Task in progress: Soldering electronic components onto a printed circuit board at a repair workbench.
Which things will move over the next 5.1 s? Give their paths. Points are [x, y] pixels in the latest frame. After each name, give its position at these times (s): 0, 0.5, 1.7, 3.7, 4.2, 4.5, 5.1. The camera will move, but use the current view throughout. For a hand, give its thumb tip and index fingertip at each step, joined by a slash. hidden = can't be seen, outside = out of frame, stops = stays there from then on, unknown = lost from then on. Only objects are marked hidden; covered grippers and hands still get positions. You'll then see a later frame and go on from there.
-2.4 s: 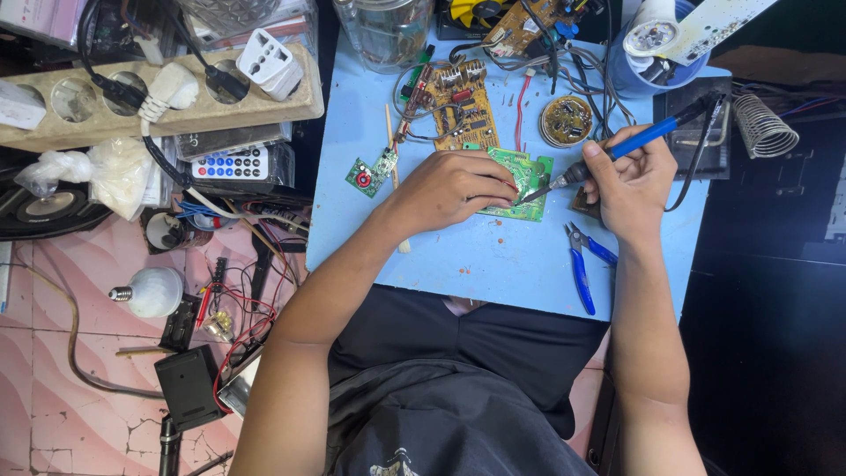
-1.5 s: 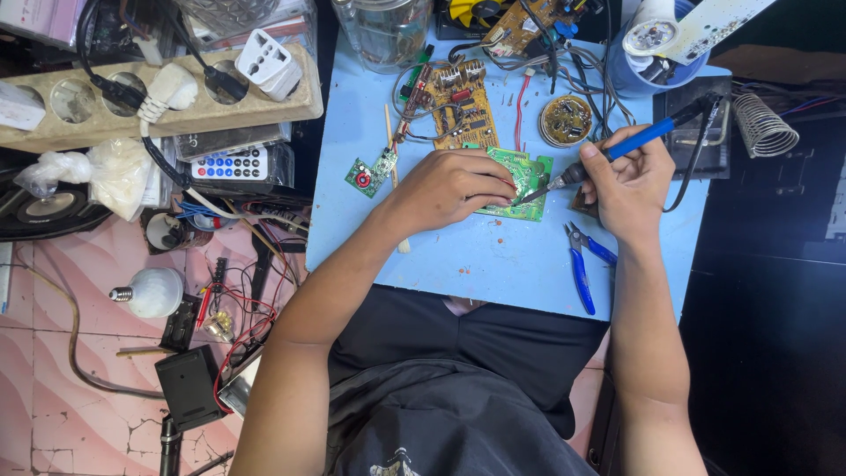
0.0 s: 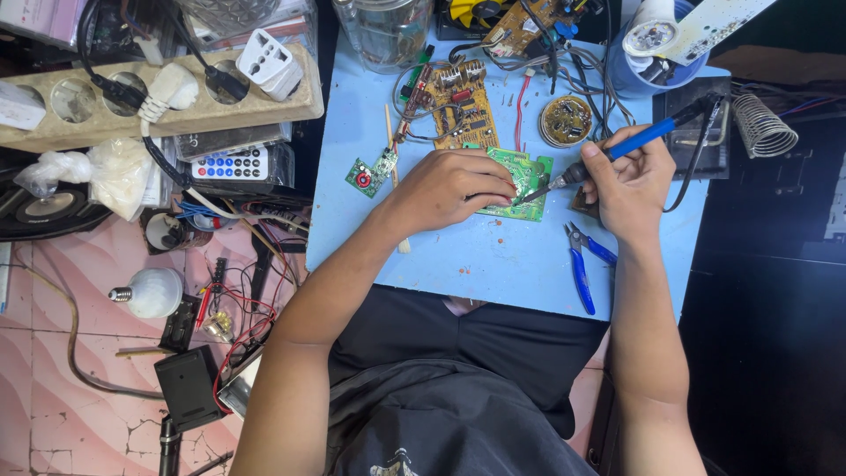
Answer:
left hand: [513, 198]/[514, 199] [513, 199]/[514, 200] [512, 197]/[516, 195] [500, 215]/[506, 201] [501, 217]/[507, 201] [501, 215]/[507, 199] [504, 206]/[511, 189]
right hand: [591, 146]/[606, 147] [589, 146]/[605, 147] [599, 142]/[611, 145] [575, 154]/[592, 152] stops

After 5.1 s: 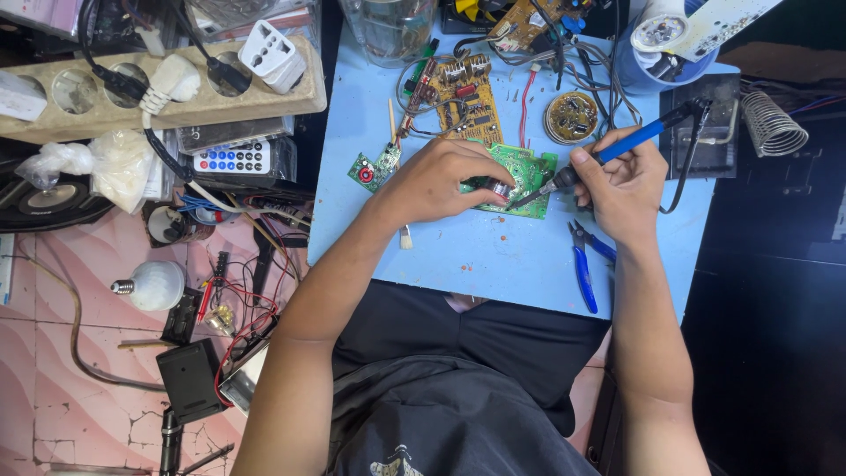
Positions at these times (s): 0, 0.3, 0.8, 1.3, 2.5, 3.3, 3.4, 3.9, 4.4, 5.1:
blue soldering iron: [603, 156] [604, 155] [604, 155] [606, 156] [620, 153] stops
red spool of solder wire: [494, 189] [493, 189] [494, 190] [495, 191] [506, 164] [496, 141] [496, 143] [496, 134] stops
left hand: [507, 202]/[514, 185] [507, 202]/[514, 185] [509, 202]/[515, 187] [509, 204]/[516, 187] [499, 171]/[503, 160] [494, 158]/[486, 151] [493, 157]/[484, 149] [490, 141]/[494, 136] [493, 143]/[496, 141] [489, 136]/[497, 136]
right hand: [578, 151]/[596, 148] [581, 149]/[599, 148] [580, 149]/[598, 148] [583, 148]/[601, 147] [598, 147]/[614, 146] [600, 144]/[617, 146] [599, 145]/[616, 146] [604, 144]/[619, 145] stops

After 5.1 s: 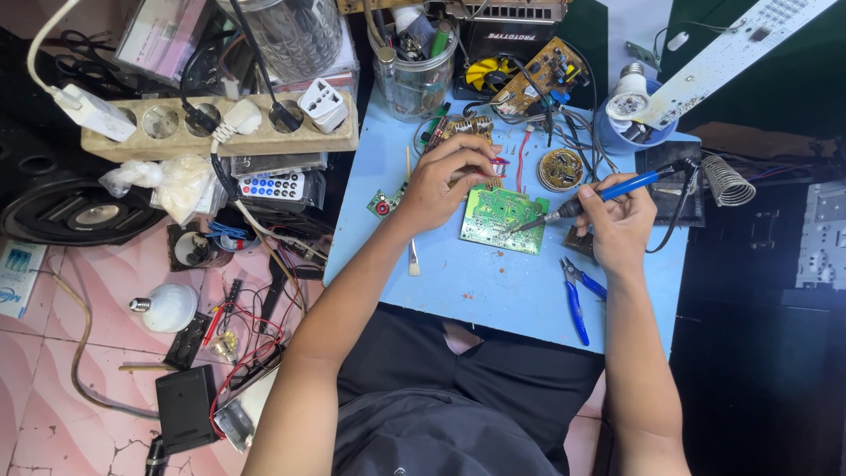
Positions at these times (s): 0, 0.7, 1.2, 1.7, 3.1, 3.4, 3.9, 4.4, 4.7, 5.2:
red spool of solder wire: [496, 168] [498, 171] [472, 159] [467, 164] [476, 165] [483, 154] [482, 160] [475, 178] [470, 176] [477, 167]
left hand: [489, 173]/[495, 173] [490, 175]/[482, 174] [472, 150]/[466, 157] [470, 145]/[466, 149] [472, 151]/[474, 143] [475, 158]/[475, 138] [476, 157]/[478, 152] [479, 160]/[487, 155] [484, 170]/[494, 164] [491, 184]/[486, 155]

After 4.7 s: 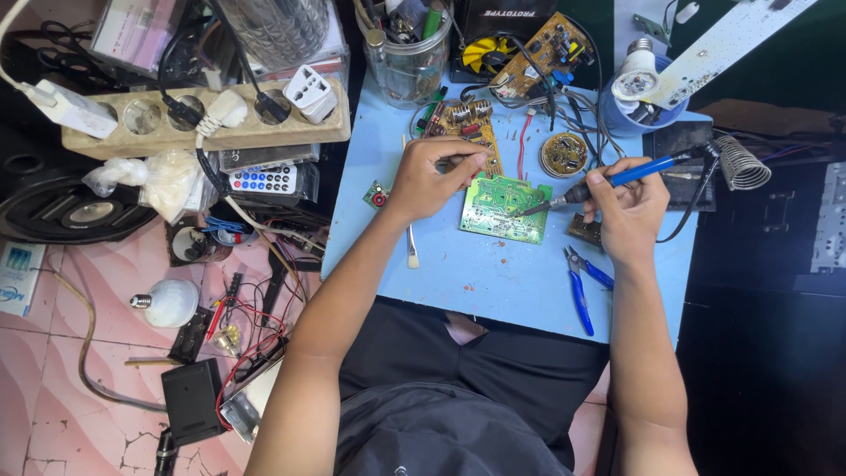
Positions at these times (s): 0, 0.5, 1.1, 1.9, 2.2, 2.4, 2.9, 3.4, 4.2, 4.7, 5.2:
blue soldering iron: [609, 181] [612, 180] [612, 180] [590, 184] stops
red spool of solder wire: [468, 165] [476, 156] [470, 163] [469, 213] [471, 219] [477, 221] stops
left hand: [483, 158]/[493, 152] [490, 173]/[485, 143] [483, 163]/[490, 158] [481, 217]/[484, 219] [479, 219]/[482, 225] [482, 220]/[483, 226] stops
right hand: [593, 173]/[608, 173] [595, 172]/[610, 173] [595, 172]/[610, 171] [572, 181]/[584, 180] stops

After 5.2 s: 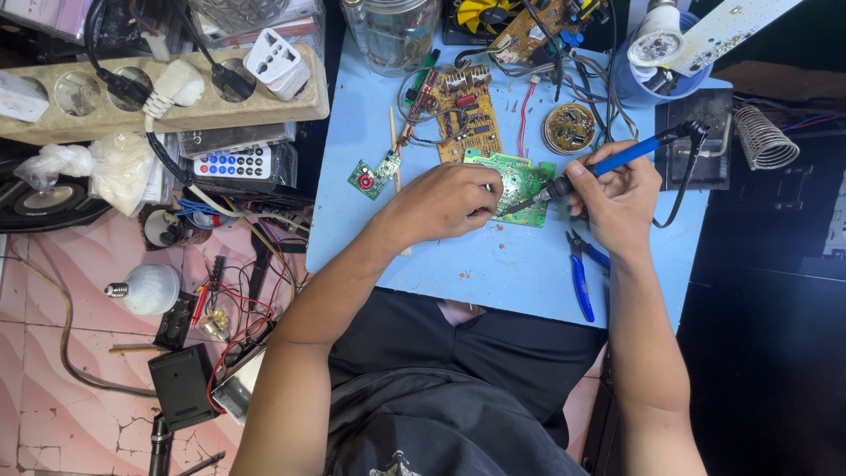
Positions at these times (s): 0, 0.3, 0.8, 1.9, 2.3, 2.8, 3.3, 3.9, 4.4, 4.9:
blue soldering iron: [596, 168] [596, 168] [595, 168] [599, 169] [615, 165] [612, 164] [601, 165] [594, 169] stops
red spool of solder wire: [478, 209] [478, 208] [471, 201] [471, 136] [485, 159] [470, 182] [481, 198] stops
left hand: [485, 208]/[486, 213] [484, 209]/[487, 215] [481, 204]/[497, 199] [479, 138]/[490, 126] [489, 166]/[500, 146] [469, 186]/[482, 170] [483, 199]/[497, 194] stops
right hand: [574, 163]/[591, 162] [574, 163]/[591, 162] [573, 165]/[588, 162] [578, 164]/[593, 163] [595, 157]/[609, 157] [591, 159]/[605, 158] [575, 163]/[590, 155] stops

